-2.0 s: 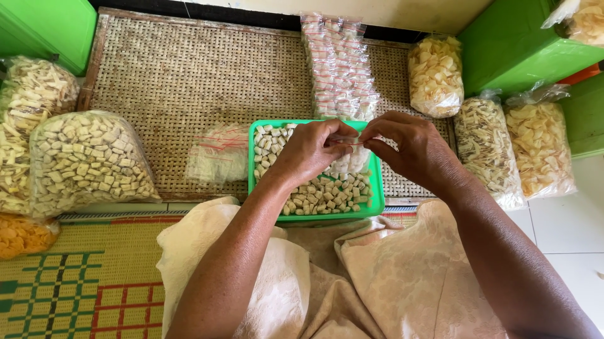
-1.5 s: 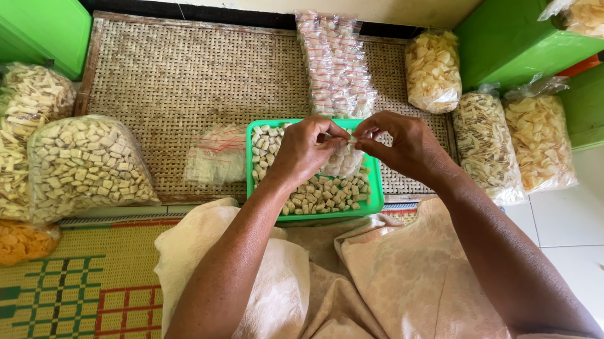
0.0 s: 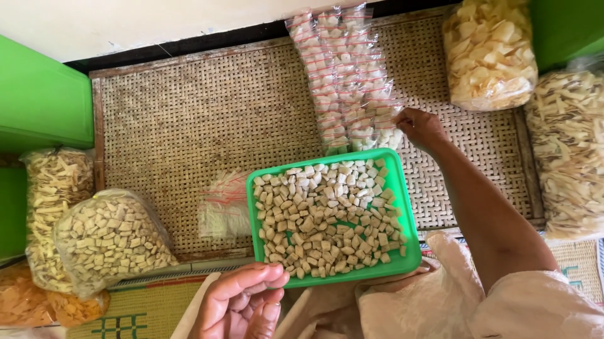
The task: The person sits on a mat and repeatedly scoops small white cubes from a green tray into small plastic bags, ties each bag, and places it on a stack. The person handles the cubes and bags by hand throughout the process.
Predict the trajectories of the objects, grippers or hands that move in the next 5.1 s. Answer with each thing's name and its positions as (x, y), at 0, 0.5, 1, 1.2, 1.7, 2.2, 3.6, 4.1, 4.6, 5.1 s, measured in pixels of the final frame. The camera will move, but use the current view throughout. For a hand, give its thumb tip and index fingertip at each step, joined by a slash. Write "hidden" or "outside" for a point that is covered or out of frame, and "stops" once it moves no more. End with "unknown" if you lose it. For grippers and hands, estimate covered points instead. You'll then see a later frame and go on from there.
small zip bag of white cubes: (388, 134) (396, 118) stops
small clear zip bag with red seal: hidden hidden hidden hidden hidden (254, 200) (326, 255) (368, 286) (340, 257) (367, 225)
left hand: (271, 304)/(263, 274) (152, 325)/(118, 302) outside (97, 303)/(89, 270) (256, 207)/(236, 198) (253, 202)/(243, 199) (332, 231)/(321, 209) (357, 260)/(340, 233) (321, 240)/(311, 216) (370, 216)/(366, 205)
right hand: (400, 122)/(395, 122) (408, 121)/(404, 108) (413, 114)/(411, 108) (430, 135)/(423, 127) (465, 180)/(456, 175) (463, 189)/(457, 186) (365, 264)/(344, 211) (380, 305)/(382, 284) (400, 255)/(365, 215) (387, 214)/(381, 185)

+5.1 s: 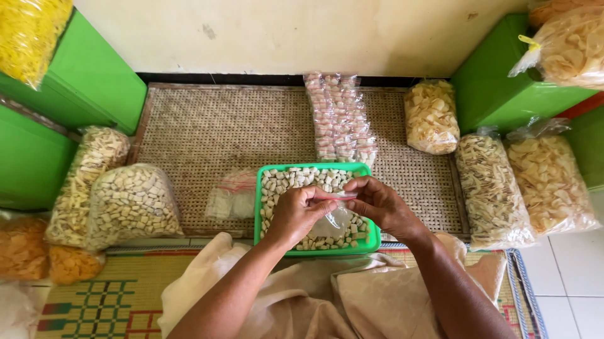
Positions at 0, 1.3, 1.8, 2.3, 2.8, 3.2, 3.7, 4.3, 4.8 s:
small clear zip bag with red seal: (332, 213) (337, 200) (329, 210) (319, 195) (315, 199) (317, 197) (330, 206) (328, 202) (328, 192)
left hand: (335, 204)/(334, 199) (326, 200)/(339, 182) (316, 204)/(322, 201) (297, 201)/(305, 196) (300, 203)/(299, 205) (300, 202)/(303, 202) (306, 210)/(317, 207) (302, 209)/(313, 205) (300, 201)/(308, 195)
right hand: (347, 206)/(344, 187) (349, 197)/(347, 192) (342, 202)/(338, 197) (372, 211)/(369, 208) (362, 222)/(360, 217) (361, 223)/(362, 221) (340, 192)/(334, 181) (348, 198)/(346, 180) (341, 199)/(343, 190)

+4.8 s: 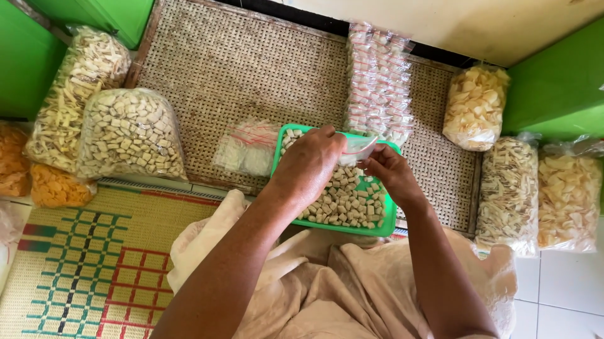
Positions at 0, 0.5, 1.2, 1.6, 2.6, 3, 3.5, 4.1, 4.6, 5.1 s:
small clear zip bag with red seal: (355, 151) (350, 154) (352, 157) (357, 166) (357, 177) (355, 178) (356, 160) (351, 160) stops
left hand: (325, 156)/(338, 150) (320, 157)/(333, 152) (320, 164)/(335, 157) (322, 167)/(339, 165) (332, 178)/(343, 172) (330, 180)/(343, 172) (324, 166)/(336, 163) stops
right hand: (363, 162)/(368, 152) (344, 194)/(342, 190) (348, 194)/(347, 187) (385, 144)/(396, 134) (382, 169)/(354, 172) (379, 173)/(356, 174) (384, 165)/(374, 162) (387, 180)/(383, 166) (374, 185)/(373, 172) (372, 181)/(373, 177)

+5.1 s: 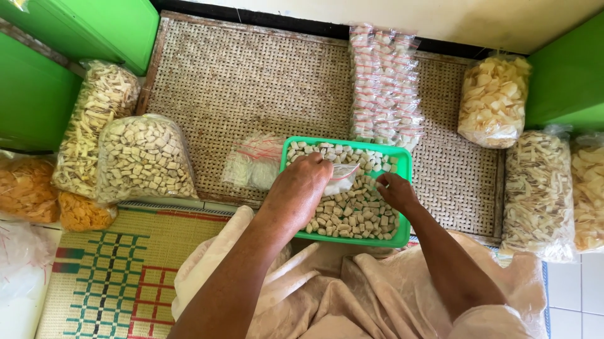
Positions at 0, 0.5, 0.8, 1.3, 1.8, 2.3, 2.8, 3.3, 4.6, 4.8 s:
small clear zip bag with red seal: (341, 179) (347, 184) (342, 189) (350, 184) (346, 165) (335, 169) (336, 174) (340, 187) stops
small white cubes: (379, 185) (353, 169) hidden hidden hidden hidden hidden hidden hidden hidden
small white cubes: hidden hidden hidden hidden hidden hidden (378, 182) (346, 173) hidden hidden
left hand: (313, 183)/(322, 182) (319, 183)/(331, 183) (316, 185)/(331, 189) (324, 190)/(334, 186) (318, 178)/(326, 175) (306, 180)/(316, 177) (306, 184)/(313, 186) (318, 184)/(321, 195) stops
right hand: (377, 187)/(379, 183) (358, 178)/(359, 164) (349, 181)/(343, 180) (340, 201)/(338, 176) (368, 170)/(359, 154) (386, 180)/(380, 171) (377, 185)/(378, 180) (353, 179)/(351, 161) (343, 194)/(343, 183) (352, 195)/(346, 186)

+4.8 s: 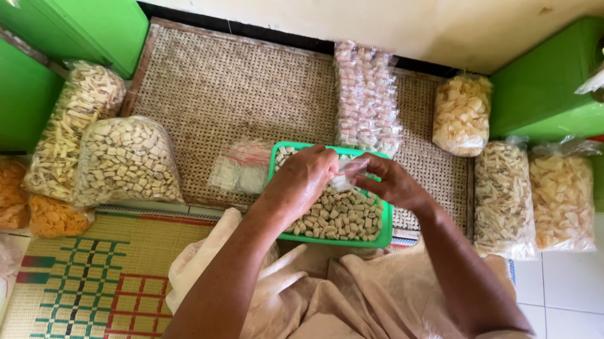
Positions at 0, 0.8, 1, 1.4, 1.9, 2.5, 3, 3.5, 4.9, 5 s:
small clear zip bag with red seal: (345, 175) (342, 165) (341, 168) (344, 175) (341, 182) (340, 184) (335, 167) (334, 167) (338, 190) (339, 191)
small white cubes: hidden hidden hidden (370, 145) (341, 169) hidden hidden hidden hidden hidden
left hand: (326, 173)/(329, 176) (319, 169)/(318, 170) (319, 170)/(318, 172) (322, 175)/(322, 178) (323, 177)/(327, 182) (322, 181)/(325, 182) (312, 169)/(314, 173) (312, 171)/(311, 172) (325, 184)/(328, 188) (325, 184)/(327, 188)
right hand: (352, 184)/(346, 175) (374, 202)/(367, 192) (371, 201)/(371, 195) (370, 146)/(374, 137) (345, 169)/(341, 165) (350, 173)/(341, 160) (373, 170)/(371, 165) (366, 182)/(364, 172) (349, 178)/(348, 175) (348, 179)/(349, 179)

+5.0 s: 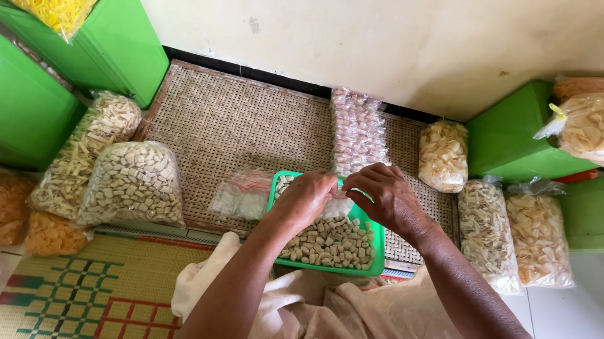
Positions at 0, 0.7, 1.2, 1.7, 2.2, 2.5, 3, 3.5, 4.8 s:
small clear zip bag with red seal: (338, 202) (336, 206) (337, 205) (342, 210) (346, 227) (379, 198) (384, 195) (378, 195) (375, 193)
left hand: (326, 197)/(328, 200) (328, 200)/(333, 200) (333, 193)/(340, 183) (343, 200)/(342, 195) (338, 218)/(338, 222) (343, 223)/(348, 208) (338, 226)/(348, 216) (349, 234)/(348, 233) (327, 268)/(332, 253)
right hand: (346, 192)/(347, 192) (350, 196)/(351, 196) (351, 203)/(350, 190) (356, 203)/(352, 195) (361, 220)/(360, 217) (399, 188)/(398, 186) (398, 193)/(396, 189) (385, 195)/(383, 192) (383, 194)/(380, 186)

